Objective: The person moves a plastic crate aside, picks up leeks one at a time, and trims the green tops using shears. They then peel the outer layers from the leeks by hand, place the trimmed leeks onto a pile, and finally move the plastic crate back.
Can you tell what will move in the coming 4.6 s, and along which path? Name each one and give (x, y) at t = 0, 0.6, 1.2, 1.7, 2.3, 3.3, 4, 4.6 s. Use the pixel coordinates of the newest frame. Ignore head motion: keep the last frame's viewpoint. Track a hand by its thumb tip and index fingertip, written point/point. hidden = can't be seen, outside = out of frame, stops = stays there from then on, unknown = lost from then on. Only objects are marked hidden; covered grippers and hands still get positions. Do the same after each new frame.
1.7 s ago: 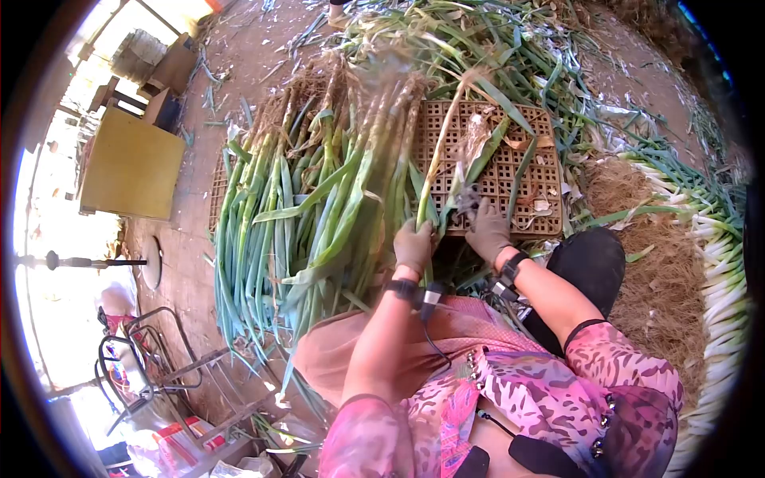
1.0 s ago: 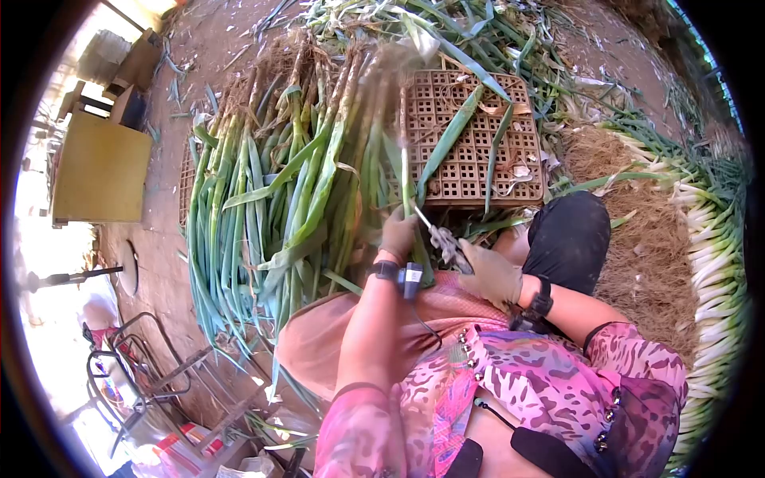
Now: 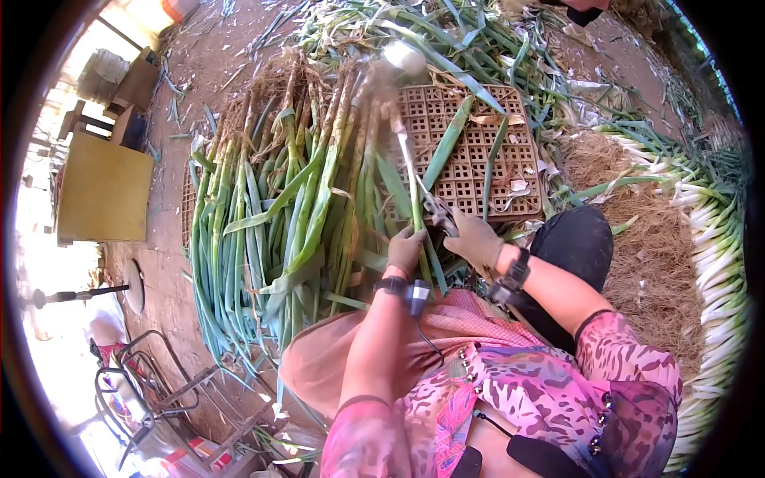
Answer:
metal trimming tool with hose: (440, 214) (448, 183) (439, 232) (451, 222) (449, 221) (455, 237) (413, 171) (456, 209)
thin leek: (415, 197) (465, 174) stops
leafy leek: (374, 179) (366, 189) (392, 197) (412, 189) (414, 188) (409, 200) (432, 209) (441, 179)
leek: hidden hidden (362, 198) (362, 198) (362, 198) (362, 198) (362, 198) (390, 192)
left hand: (422, 230)/(421, 226) (381, 213)/(361, 207) (402, 237)/(388, 238) (422, 215)/(428, 235) (407, 210)/(430, 225) (401, 222)/(431, 223) (433, 234)/(426, 241) (403, 213)/(386, 213)
right hand: (446, 239)/(454, 219) (455, 209)/(465, 190) (453, 264)/(457, 235) (463, 249)/(468, 214) (464, 255)/(467, 217) (466, 264)/(468, 239) (431, 197)/(434, 172) (463, 234)/(468, 220)

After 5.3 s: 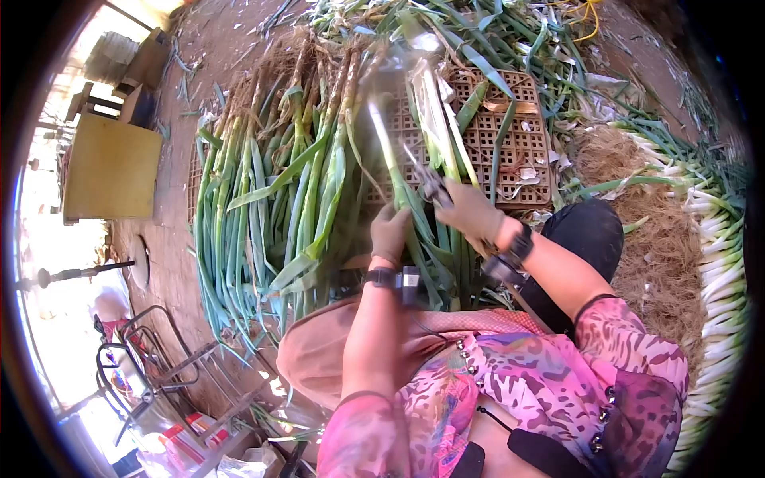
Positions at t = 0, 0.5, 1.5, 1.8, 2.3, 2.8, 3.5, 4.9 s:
metal trimming tool with hose: (430, 183) (426, 176) (447, 154) (454, 172) (443, 186) (427, 129) (427, 145) (455, 175)
leek: (398, 185) (412, 194) (440, 192) (440, 192) hidden hidden hidden hidden
leek: hidden (349, 164) (341, 158) (382, 158) (415, 171) (430, 175) (427, 177) (445, 175)
thick leek: hidden hidden (319, 170) (319, 170) (319, 170) (319, 170) (319, 170) (343, 172)
left hand: (406, 208)/(405, 201) (425, 216)/(420, 209) (344, 183)/(333, 181) (384, 179)/(386, 173) (428, 201)/(432, 199) (442, 214)/(446, 215) (448, 212)/(436, 218) (347, 183)/(333, 180)
right hand: (441, 211)/(445, 196) (430, 197)/(440, 183) (456, 175)/(466, 150) (456, 193)/(461, 182) (457, 210)/(463, 194) (432, 150)/(443, 138) (437, 166)/(446, 147) (459, 196)/(464, 184)

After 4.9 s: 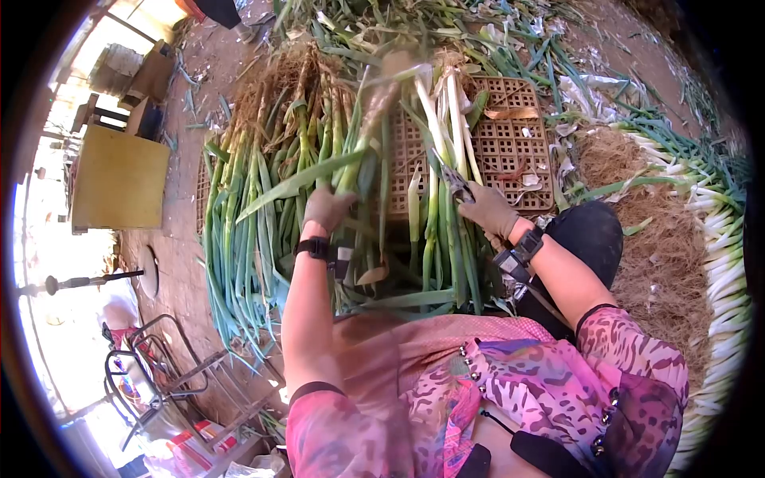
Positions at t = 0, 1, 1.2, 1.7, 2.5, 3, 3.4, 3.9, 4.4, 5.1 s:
metal trimming tool with hose: (457, 184) (468, 179) (466, 226) (433, 140) (449, 208) (436, 226) (423, 195) (421, 141) (503, 116) (521, 142)
thick leek: (347, 185) (434, 183) (426, 183) (423, 185) (464, 169) (464, 169) (464, 169) (464, 169) (464, 169) hidden
thick leek: hidden (356, 162) (356, 162) (356, 162) (366, 178) (395, 173) (395, 170) (400, 181) (393, 160) (358, 130)
left hand: (352, 195)/(338, 192) (443, 203)/(433, 196) (440, 206)/(431, 200) (437, 209)/(427, 208) (375, 197)/(352, 196) (390, 194)/(385, 194) (394, 192)/(390, 200) (390, 201)/(391, 214) (397, 173)/(378, 162) (376, 146)/(371, 153)
right hand: (461, 205)/(466, 193) (467, 202)/(475, 191) (472, 252)/(479, 233) (434, 153)/(439, 146) (452, 228)/(460, 215) (444, 247)/(452, 230) (429, 211)/(438, 199) (426, 156)/(430, 148) (498, 124)/(515, 108) (469, 141)/(475, 138)

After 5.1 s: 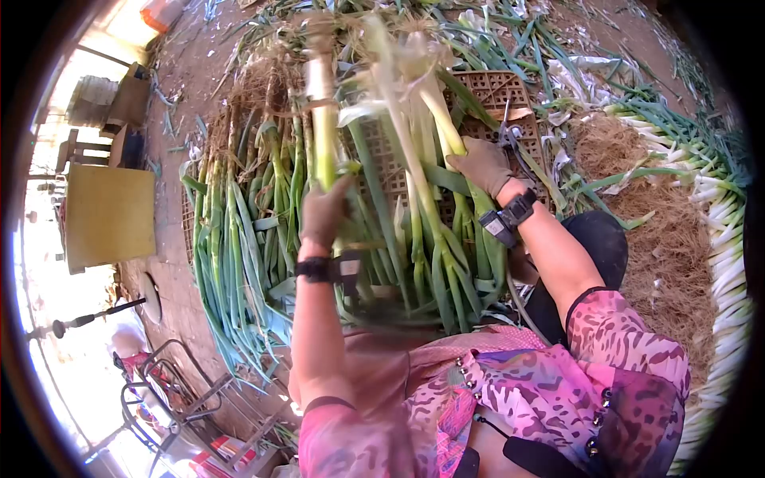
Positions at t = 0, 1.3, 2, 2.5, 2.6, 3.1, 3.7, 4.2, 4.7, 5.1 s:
bunch of leeks: (436, 191) (418, 188) (463, 167) (478, 153) (478, 155) (483, 151) (547, 250) (554, 202) (542, 198) (588, 217)
left hand: (347, 178)/(344, 184) (331, 164)/(335, 169) (423, 141)/(403, 144) (434, 122)/(422, 124) (435, 124)/(420, 129) (474, 26)/(492, 78) outside (554, 246)/(536, 189) (549, 253)/(539, 220) (528, 280)/(524, 218)
right hand: (452, 157)/(459, 150) (532, 78)/(527, 89) (520, 89)/(514, 100) (530, 81)/(522, 90) (535, 81)/(524, 92) (452, 137)/(439, 111) (539, 237)/(492, 201) (567, 211)/(545, 160) (724, 144)/(681, 88) (726, 236)/(631, 59)

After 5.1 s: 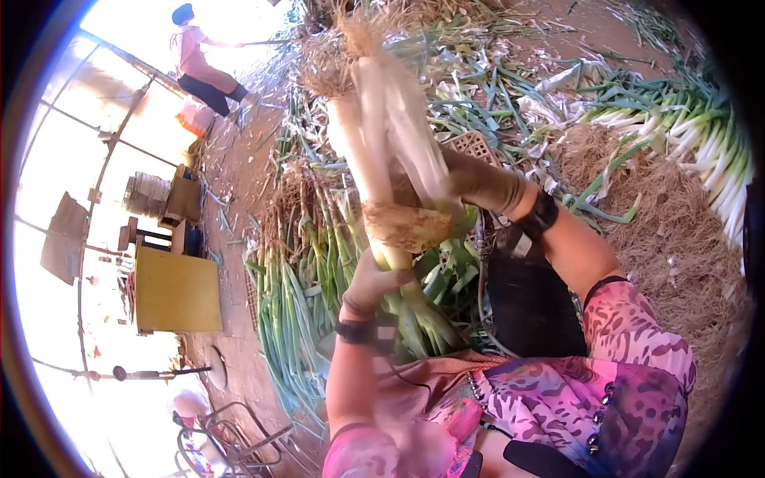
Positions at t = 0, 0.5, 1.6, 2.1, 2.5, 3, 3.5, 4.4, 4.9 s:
bunch of leeks: (400, 227) (389, 236) (415, 241) (438, 241) (449, 232) (436, 250) (412, 245) (212, 282) (158, 318)
handful of leek peels: hidden (418, 186) (417, 177) (427, 196) (463, 115) (435, 219) (462, 87) (444, 220) hidden
left hand: (413, 274)/(415, 242) (409, 274)/(407, 251) (430, 256)/(428, 236) (463, 247)/(444, 233) (467, 252)/(447, 238) (447, 250)/(440, 228) (420, 249)/(423, 239) (157, 260)/(169, 233) (81, 322)/(77, 276)
right hand: (423, 193)/(375, 148) (415, 177)/(399, 163) (405, 134)/(424, 129) (420, 166)/(419, 156) (440, 104)/(434, 90) (434, 194)/(426, 190) (461, 102)/(446, 88) (453, 190)/(434, 178) (236, 307)/(232, 263)

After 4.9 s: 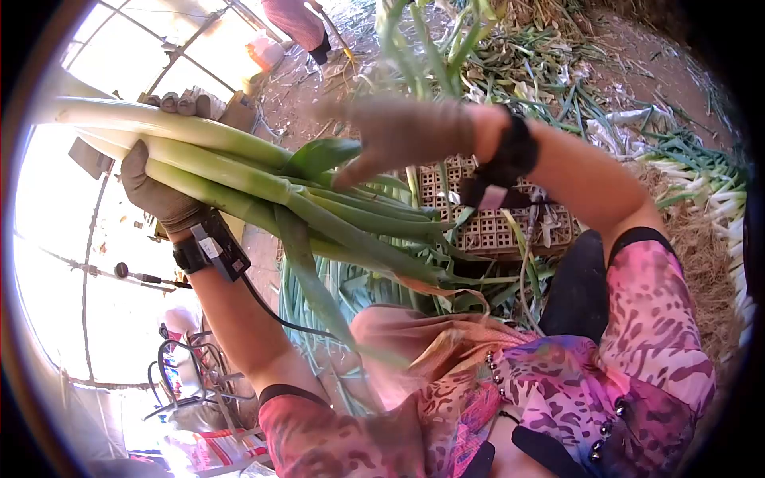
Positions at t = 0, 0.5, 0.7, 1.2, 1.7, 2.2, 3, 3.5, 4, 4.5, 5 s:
bunch of leeks: (233, 173) (216, 247) (220, 239) (248, 220) (248, 208) (483, 228) (639, 271) hidden hidden hidden hidden
left hand: (134, 148)/(155, 100) (120, 230)/(134, 195) (123, 223)/(142, 179) (181, 192)/(175, 172) (195, 169)/(204, 154) (502, 227)/(503, 198) (639, 295)/(649, 266) (733, 175)/(726, 148) (571, 222)/(563, 213) (314, 299)/(315, 298) (347, 298)/(351, 301)
right hand: (342, 178)/(340, 145) (534, 253)/(527, 240) (379, 248)/(373, 218) (438, 249)/(429, 210) (437, 249)/(430, 242) (494, 82)/(464, 102) (644, 258)/(649, 236) unknown

